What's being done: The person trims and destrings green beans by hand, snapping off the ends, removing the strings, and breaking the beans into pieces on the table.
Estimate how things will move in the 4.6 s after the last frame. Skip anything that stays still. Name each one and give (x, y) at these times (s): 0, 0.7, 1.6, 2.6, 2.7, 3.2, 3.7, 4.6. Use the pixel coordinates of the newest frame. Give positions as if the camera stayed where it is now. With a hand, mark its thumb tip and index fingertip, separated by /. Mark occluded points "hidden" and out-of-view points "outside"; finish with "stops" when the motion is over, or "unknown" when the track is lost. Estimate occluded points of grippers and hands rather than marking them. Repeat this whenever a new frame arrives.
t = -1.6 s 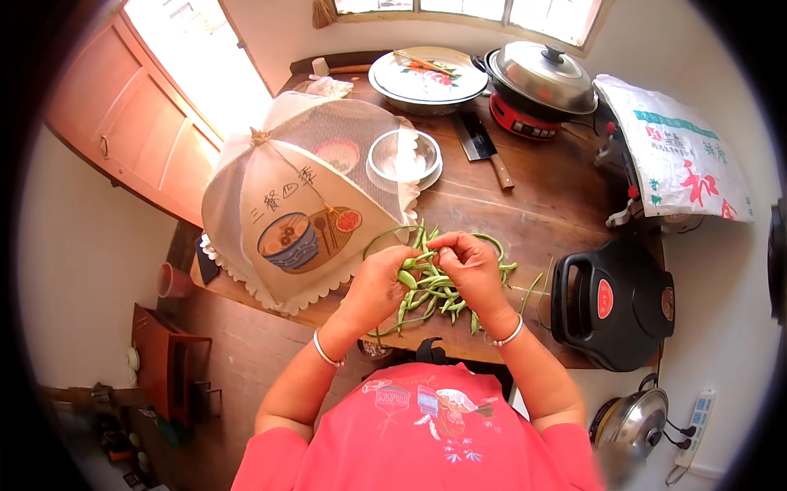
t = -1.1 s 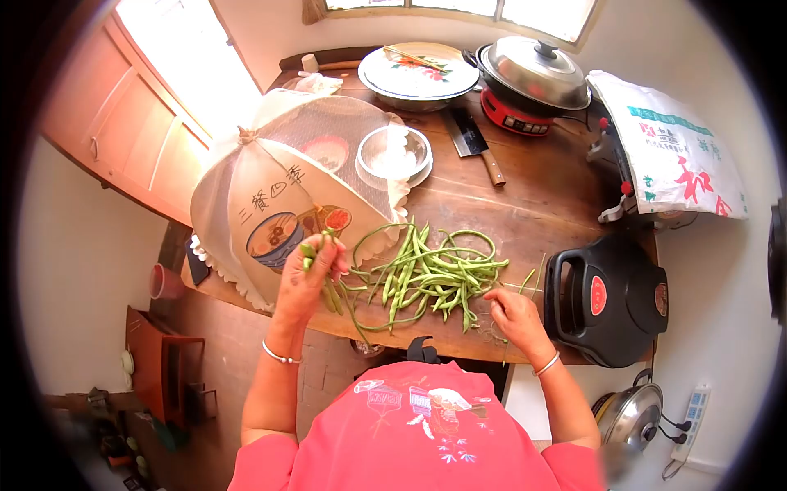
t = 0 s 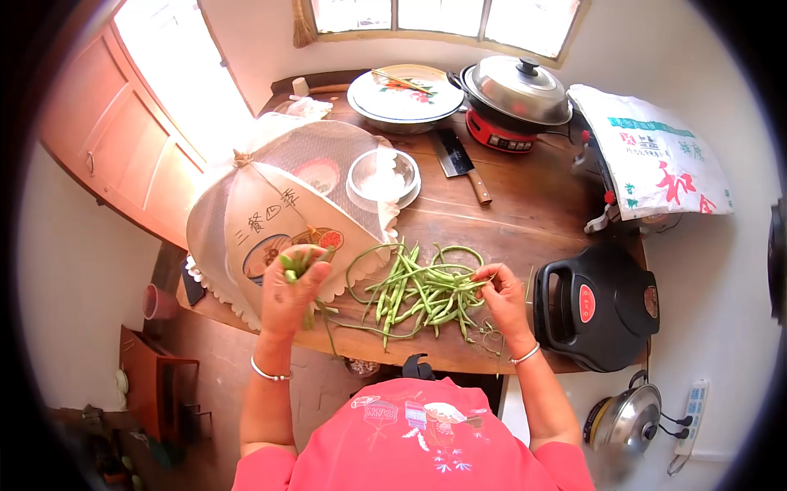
bunch of green beans: (305, 271) (440, 290) (459, 314) (415, 270) (425, 274) (427, 274) (436, 283) (470, 309)
left hand: (320, 263)/(317, 252) (458, 297)/(457, 295) (457, 320)/(450, 312) (411, 232)/(417, 234) (421, 238)/(428, 241) (426, 254)/(430, 250) (438, 274)/(444, 268) (460, 302)/(474, 281)
right hand: (481, 283)/(478, 280) (484, 299)/(481, 284) (471, 327)/(478, 322) (466, 312)/(459, 301) (466, 310)/(458, 302) (477, 309)/(469, 304) (513, 276)/(502, 275) (491, 294)/(487, 299)

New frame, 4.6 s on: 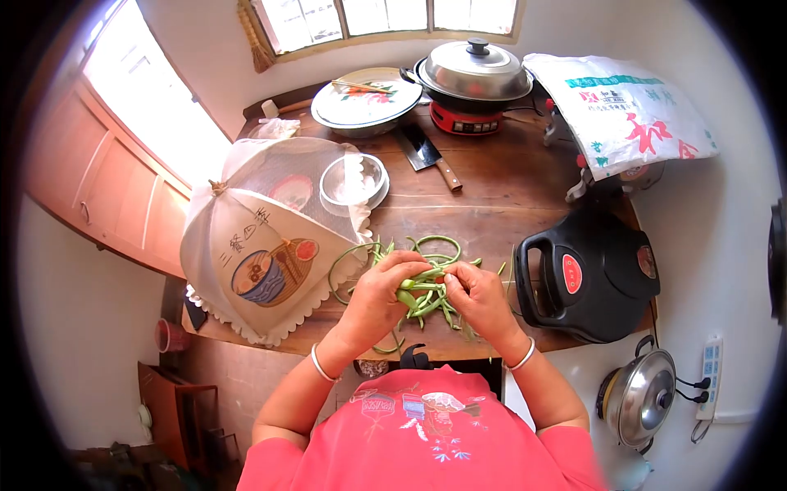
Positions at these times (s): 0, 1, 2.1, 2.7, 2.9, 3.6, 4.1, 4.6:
bunch of green beans: (413, 292) (345, 253) (460, 116) (464, 203) (462, 211) stops
short green bean: hidden hidden hidden hidden (496, 330) (488, 318) (467, 310) (464, 299)
left hand: (416, 288)/(424, 265) (370, 248)/(371, 232) (479, 111)/(487, 91) (488, 220)/(500, 200) (492, 234)/(501, 207) (481, 311)/(478, 308) (456, 310)/(455, 298) (459, 312)/(467, 305)
right hand: (449, 276)/(447, 282) (470, 294)/(463, 301) (483, 320)/(484, 310) (490, 316)/(489, 309) (505, 315)/(499, 310) (514, 291)/(498, 282) (479, 315)/(476, 302) (476, 315)/(478, 305)

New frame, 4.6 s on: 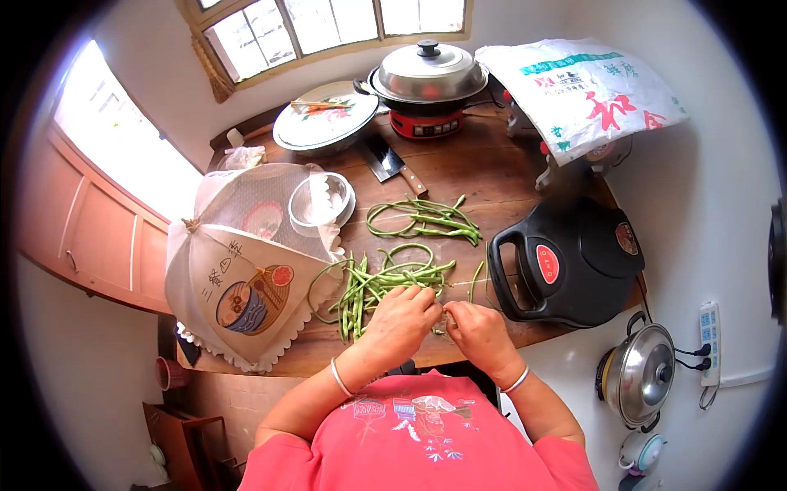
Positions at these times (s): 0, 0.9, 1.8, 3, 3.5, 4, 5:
short green bean: (434, 307) (425, 289) (441, 306) (449, 303) (384, 283) (405, 282) (431, 291)
left hand: (432, 320)/(438, 312) (435, 300)/(437, 293) (438, 311)/(436, 304) (459, 309)/(455, 308) (353, 267)/(361, 267) (367, 272)/(377, 270) (418, 304)/(426, 286)
right hand: (450, 320)/(450, 310) (471, 293)/(456, 285) (459, 300)/(461, 296) (466, 307)/(460, 311) (470, 322)/(467, 315) (440, 311)/(438, 299) (442, 290)/(440, 286)

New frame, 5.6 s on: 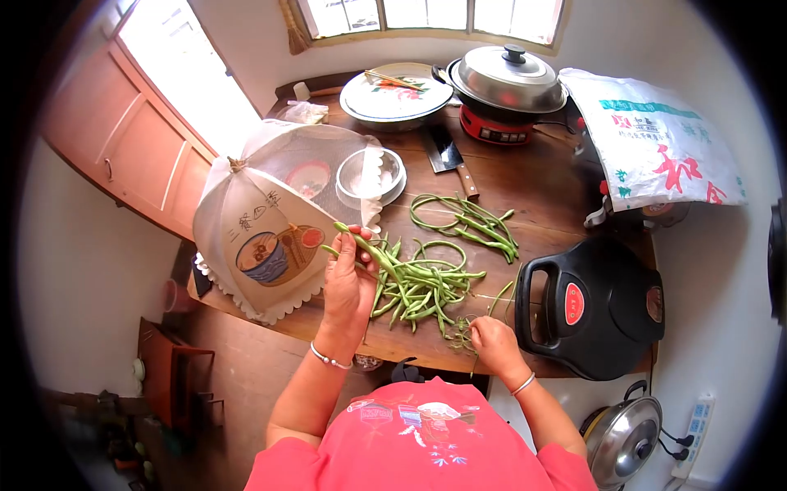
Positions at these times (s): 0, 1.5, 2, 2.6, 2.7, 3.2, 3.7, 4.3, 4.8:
short green bean: (366, 249) (447, 303) (456, 276) hidden hidden hidden hidden hidden hidden
long green bean: hidden hidden hidden hidden hidden (428, 281) (437, 270) (419, 289) (442, 295)
left hand: (344, 236)/(355, 230) (440, 274)/(450, 281) (445, 257)/(452, 265) (443, 253)/(441, 244) (434, 272)/(437, 264) (431, 280)/(430, 275) (424, 250)/(433, 253) (381, 252)/(390, 254) (430, 309)/(436, 297)
right hand: (473, 328)/(474, 327) (452, 341)/(446, 342) (484, 342)/(483, 339) (481, 338)/(480, 330) (476, 335)/(476, 326) (464, 314)/(466, 295) (450, 288)/(449, 271) (455, 290)/(448, 278) (451, 300)/(453, 293)

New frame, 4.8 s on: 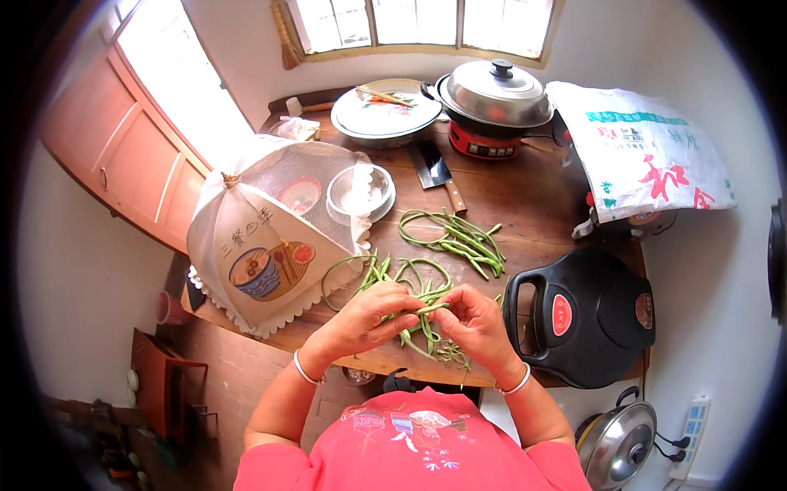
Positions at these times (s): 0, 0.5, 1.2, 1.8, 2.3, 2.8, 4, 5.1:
long green bean: (428, 309) (429, 308) (449, 298) (433, 300) (378, 294) (373, 275) (397, 272) (449, 195)
left hand: (417, 323)/(422, 312) (422, 318)/(419, 313) (438, 308)/(438, 294) (428, 312)/(418, 303) (351, 269)/(364, 269) (311, 247)/(327, 246) (329, 248)/(339, 250) (461, 205)/(468, 188)
right hand: (437, 315)/(439, 308) (438, 313)/(442, 309) (481, 287)/(473, 282) (467, 303)/(472, 297) (459, 319)/(456, 310) (419, 341)/(411, 324) (447, 319)/(429, 314) (474, 364)/(468, 357)

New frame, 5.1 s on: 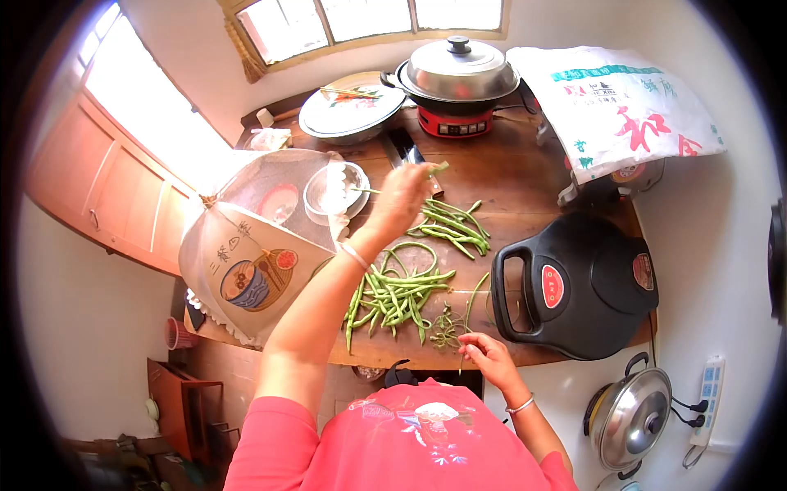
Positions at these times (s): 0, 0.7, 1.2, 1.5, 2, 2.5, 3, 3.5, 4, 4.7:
long curled green bean: (416, 245) (419, 251) (423, 252) (437, 261) (412, 299) (399, 312) (400, 318) (357, 325) (293, 310) (399, 338)
left hand: (426, 187)/(430, 169) (422, 281)/(419, 276) (389, 265)/(391, 257) (385, 296)/(391, 289) (380, 279)/(398, 274) (377, 284)/(393, 288) (396, 306)/(404, 311) (310, 263)/(331, 266) (159, 283)/(170, 274) (397, 352)/(390, 345)
right hand: (467, 348)/(460, 341) (452, 341)/(443, 334) (445, 295)/(455, 261) (468, 259)/(454, 239) (418, 316)/(414, 287) (417, 315)/(412, 292) (417, 304)/(411, 292) (378, 361)/(372, 350) (417, 315)/(419, 319) (410, 342)/(409, 336)

